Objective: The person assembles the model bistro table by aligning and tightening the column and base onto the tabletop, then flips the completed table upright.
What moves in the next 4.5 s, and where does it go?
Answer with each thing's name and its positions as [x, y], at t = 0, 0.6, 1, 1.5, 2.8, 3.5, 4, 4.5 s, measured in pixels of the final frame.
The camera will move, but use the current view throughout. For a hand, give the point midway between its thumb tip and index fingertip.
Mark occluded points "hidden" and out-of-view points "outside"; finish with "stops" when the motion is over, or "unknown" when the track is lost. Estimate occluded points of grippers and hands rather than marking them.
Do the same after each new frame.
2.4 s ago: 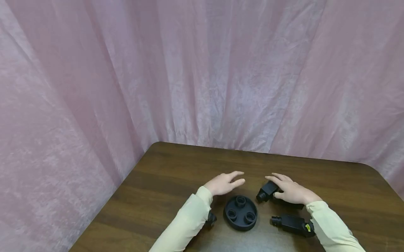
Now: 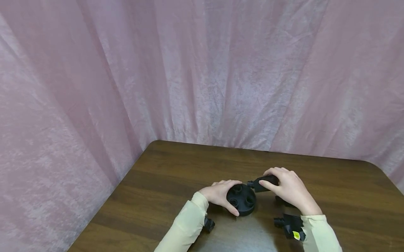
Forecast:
black square leg with threaded end: [263, 183] [261, 188] [256, 188] [251, 190] [255, 194] [251, 196] [247, 199] [246, 196]
right hand: [258, 179] [254, 182] [251, 183] [251, 179] [258, 186] [248, 191] [240, 195] [238, 188]

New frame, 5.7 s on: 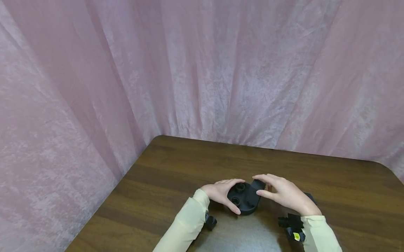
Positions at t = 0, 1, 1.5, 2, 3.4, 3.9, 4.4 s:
black square leg with threaded end: [255, 191] [257, 195] [258, 196] [258, 193] [258, 191] [258, 178] hidden
black square leg with threaded end: [292, 221] [292, 221] [292, 221] [292, 221] [279, 208] [260, 190] [258, 193]
right hand: [252, 185] [260, 193] [260, 194] [277, 205] [274, 207] [258, 190] [253, 188]

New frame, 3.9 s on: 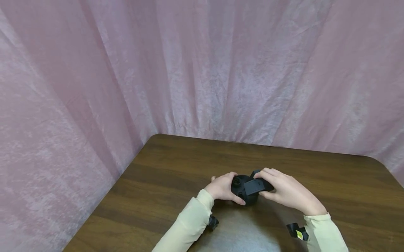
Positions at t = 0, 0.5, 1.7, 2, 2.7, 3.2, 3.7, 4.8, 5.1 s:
black square leg with threaded end: [256, 186] [254, 189] [254, 189] [254, 191] [253, 196] [251, 195] [250, 192] [255, 192] [259, 193]
right hand: [255, 186] [250, 185] [249, 187] [252, 190] [257, 194] [246, 195] [245, 188] [256, 187] [259, 192]

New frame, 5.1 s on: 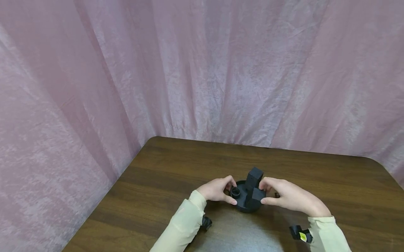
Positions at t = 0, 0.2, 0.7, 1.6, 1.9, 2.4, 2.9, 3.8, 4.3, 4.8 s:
round black base with three sockets: [246, 197] [246, 196] [245, 196] [242, 194] [241, 192] [242, 193] [248, 196] [253, 199] stops
black square leg with threaded end: [254, 178] [253, 177] [254, 177] [245, 175] [242, 173] [241, 173] [242, 176] [246, 177] stops
black square leg with threaded end: [256, 197] [255, 198] [252, 199] [254, 194] [254, 190] [254, 189] [262, 189] hidden hidden [270, 179]
black square leg with threaded end: [297, 193] [297, 193] [297, 193] [297, 193] [293, 196] [288, 196] [286, 197] [259, 191] [255, 193] [251, 197]
right hand: [257, 195] [252, 194] [247, 198] [283, 189] [295, 195] [291, 197] [288, 196] [262, 190] [253, 190] [252, 196]

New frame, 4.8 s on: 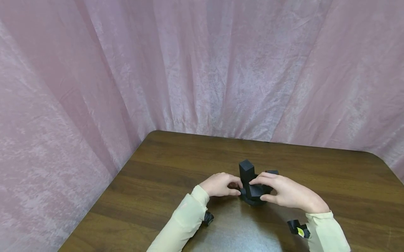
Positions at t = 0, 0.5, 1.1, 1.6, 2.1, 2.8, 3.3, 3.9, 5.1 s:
black square leg with threaded end: [271, 174] [271, 174] [272, 173] [273, 173] hidden hidden hidden [267, 186] [271, 175]
right hand: [253, 190] [251, 188] [245, 182] [252, 181] [251, 180] [254, 182] [256, 187] [255, 190] [250, 190]

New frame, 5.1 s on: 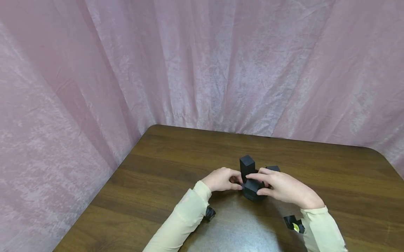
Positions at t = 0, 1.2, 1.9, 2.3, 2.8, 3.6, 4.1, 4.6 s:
round black base with three sockets: [254, 193] [252, 189] [253, 189] [252, 185] [252, 181] [249, 185] stops
black square leg with threaded end: [247, 167] [244, 167] [243, 167] [242, 161] [239, 160] [240, 164] stops
black square leg with threaded end: [271, 170] [267, 174] [266, 174] [265, 167] [261, 162] [260, 171] [260, 174] [262, 174]
black square leg with threaded end: [252, 188] [249, 186] [250, 187] [250, 176] [250, 167] [244, 184] stops
right hand: [250, 185] [259, 197] [260, 199] [260, 190] [260, 182] [262, 174] [259, 168] [259, 168]

